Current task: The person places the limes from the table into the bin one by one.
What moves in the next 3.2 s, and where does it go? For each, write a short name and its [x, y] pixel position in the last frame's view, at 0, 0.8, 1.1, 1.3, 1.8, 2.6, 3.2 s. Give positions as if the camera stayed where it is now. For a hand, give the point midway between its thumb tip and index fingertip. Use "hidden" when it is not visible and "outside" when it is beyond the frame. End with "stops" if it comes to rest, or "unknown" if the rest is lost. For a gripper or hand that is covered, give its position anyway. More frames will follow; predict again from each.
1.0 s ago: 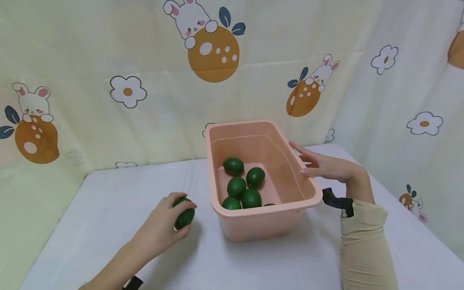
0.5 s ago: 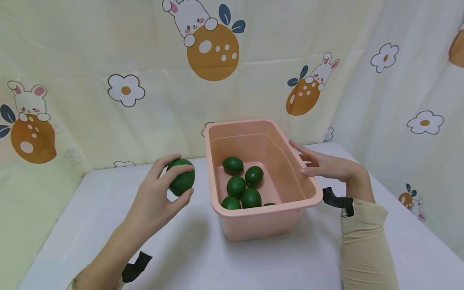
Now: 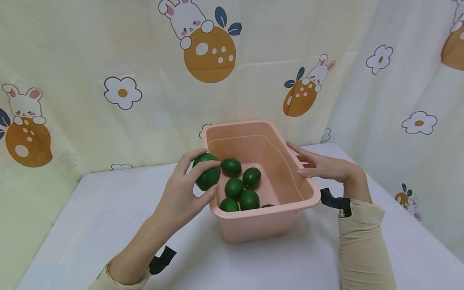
green lime: [207, 172] [249, 174] [247, 177] [246, 176] [246, 176] [252, 200] [252, 200]
left hand: [226, 175] [267, 179] [263, 182] [263, 182] [262, 182] [259, 182] [256, 178]

